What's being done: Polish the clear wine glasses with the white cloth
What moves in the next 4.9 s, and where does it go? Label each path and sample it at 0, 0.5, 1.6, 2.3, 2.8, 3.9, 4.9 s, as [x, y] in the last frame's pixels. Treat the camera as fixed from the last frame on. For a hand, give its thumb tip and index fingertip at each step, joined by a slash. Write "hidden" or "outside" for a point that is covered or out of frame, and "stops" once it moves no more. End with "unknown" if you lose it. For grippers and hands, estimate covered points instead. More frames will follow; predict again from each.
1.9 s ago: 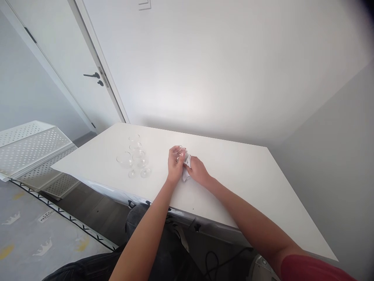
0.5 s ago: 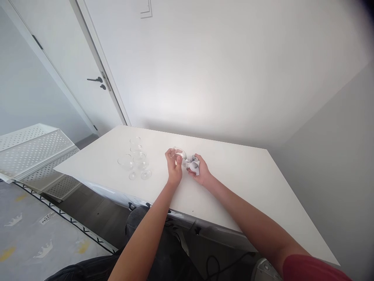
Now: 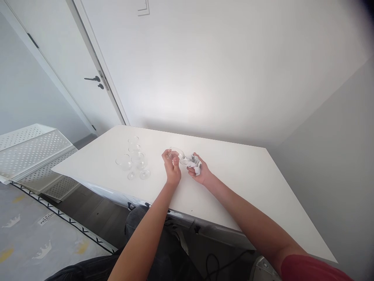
white cloth: [194, 164] [190, 165] [191, 167] [203, 161] [188, 163] [183, 170] [181, 168]
clear wine glass: [177, 157] [175, 157] [194, 149] [214, 144] stops
clear wine glass: [140, 162] [140, 162] [140, 162] [140, 162] [140, 162] [157, 157] [174, 163]
left hand: [175, 157]/[172, 151] [179, 156]/[169, 149] [180, 154]/[175, 149] [175, 153]/[177, 158] unknown
right hand: [193, 151]/[193, 160] [186, 165]/[186, 164] [193, 170]/[192, 165] [206, 163]/[208, 159] [192, 153]/[187, 152] [187, 160]/[188, 158] [182, 174]/[181, 151]

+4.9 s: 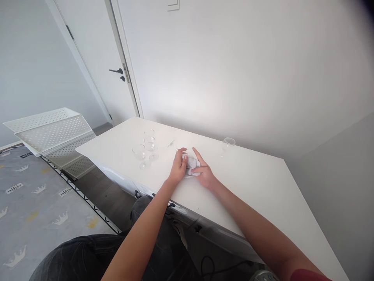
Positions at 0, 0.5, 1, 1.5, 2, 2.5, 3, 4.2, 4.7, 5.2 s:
white cloth: [192, 165] [193, 165] [194, 164] [195, 161] [197, 162] [197, 162] [196, 162] [206, 156] [198, 157] [202, 160]
clear wine glass: [186, 159] [187, 159] [189, 161] [189, 157] [192, 158] [191, 158] [190, 158] [200, 155] [192, 152] [200, 157]
left hand: [188, 156]/[188, 150] [186, 156]/[187, 151] [188, 156]/[186, 151] [185, 154]/[184, 150] [187, 154]/[186, 154] [186, 155]/[185, 151] [185, 153]/[184, 154] [188, 158]/[189, 163] [185, 155]/[185, 164] [194, 163]/[190, 172]
right hand: [192, 171]/[193, 148] [195, 167]/[193, 148] [198, 168]/[195, 149] [199, 167]/[196, 148] [199, 168]/[196, 150] [199, 167]/[198, 148] [196, 165]/[195, 150] [210, 154]/[210, 148] [204, 165]/[206, 143] [204, 161]/[207, 142]

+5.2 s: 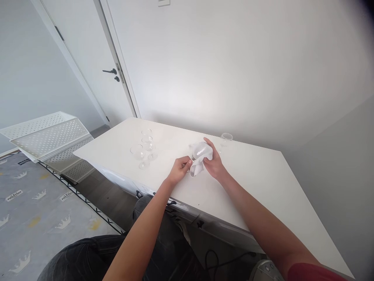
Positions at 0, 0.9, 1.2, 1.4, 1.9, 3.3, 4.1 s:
white cloth: [200, 157] [205, 156] [202, 160] [198, 159] [205, 155] [189, 170] [197, 162]
clear wine glass: [198, 154] [202, 156] [200, 156] [201, 154] [202, 156] [182, 153] [168, 155]
left hand: [193, 160]/[189, 169] [194, 164]/[190, 170] [194, 163]/[189, 169] [191, 166]/[189, 169] [195, 163]/[190, 169] [186, 153]/[180, 146] [174, 150]/[162, 147]
right hand: [202, 157]/[204, 139] [211, 146]/[201, 144] [214, 154]/[198, 146] [194, 160]/[201, 147] [210, 146]/[206, 147] [186, 164]/[186, 165] [195, 160]/[195, 144]

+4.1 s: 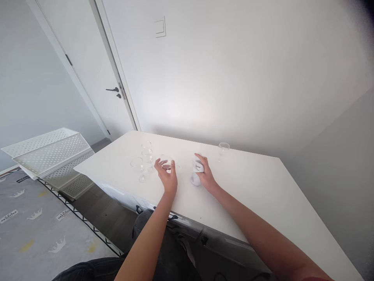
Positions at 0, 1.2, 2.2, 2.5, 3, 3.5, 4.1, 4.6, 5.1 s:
white cloth: [197, 173] [195, 174] [199, 175] [203, 178] [192, 183] [206, 181] [208, 181] [193, 174] [190, 174]
clear wine glass: [168, 166] [182, 165] [195, 171] [185, 163] [187, 162] [207, 149] [213, 148] stops
left hand: [174, 162]/[162, 158] [185, 168]/[179, 157] [199, 178]/[194, 163] [190, 169]/[181, 157] [190, 167]/[183, 156] [184, 163]/[182, 160] [182, 163]/[183, 165] [160, 171]/[164, 178] [128, 170]/[140, 166]
right hand: [195, 170]/[195, 155] [195, 162]/[193, 165] [195, 168]/[194, 166] [196, 168]/[200, 174] [194, 185]/[185, 178] [207, 172]/[203, 163] [209, 171]/[207, 163] [196, 162]/[194, 167] [195, 167]/[197, 168]

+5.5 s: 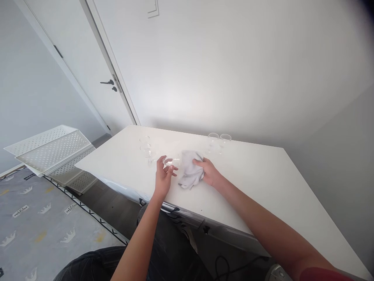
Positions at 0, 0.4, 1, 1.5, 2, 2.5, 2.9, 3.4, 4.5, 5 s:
white cloth: [191, 169] [185, 166] [188, 169] [186, 170] [188, 170] [191, 165] [200, 159] [179, 156] [187, 168] [191, 170]
clear wine glass: [171, 163] [176, 167] [182, 167] [181, 169] [181, 168] [183, 166] [192, 166] [187, 169] [183, 166] [188, 167]
left hand: [172, 166]/[167, 158] [176, 166]/[170, 161] [180, 170]/[176, 162] [179, 169]/[177, 165] [173, 165]/[176, 168] [179, 168]/[179, 165] [177, 168]/[178, 167] [183, 175]/[183, 178] [178, 170]/[181, 173] [182, 176]/[183, 181]
right hand: [192, 161]/[191, 159] [183, 171]/[183, 158] [191, 175]/[187, 152] [191, 177]/[182, 156] [190, 176]/[181, 160] [187, 168]/[187, 159] [195, 157]/[198, 155] [188, 175]/[183, 174] [187, 170]/[184, 158] [193, 159]/[190, 166]

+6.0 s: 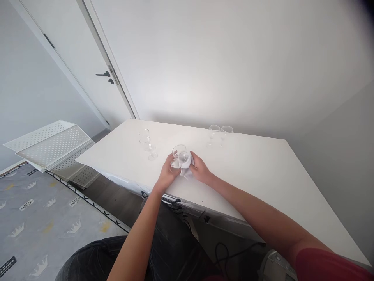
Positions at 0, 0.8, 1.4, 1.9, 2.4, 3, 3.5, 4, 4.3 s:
white cloth: [185, 163] [190, 169] [186, 165] [194, 158] [193, 154] [196, 159] [194, 163] [196, 157] [197, 154]
left hand: [184, 167]/[180, 154] [174, 147]/[181, 153] [171, 148]/[174, 149] [173, 148]/[173, 145] [180, 150]/[176, 143] [175, 149]/[176, 144] [176, 149]/[177, 144] [175, 149]/[177, 144] [173, 149]/[176, 144]
right hand: [183, 161]/[182, 157] [185, 161]/[186, 167] [190, 159]/[191, 162] [198, 149]/[194, 147] [200, 148]/[201, 147] [195, 151]/[195, 153] [195, 151]/[196, 156] unknown

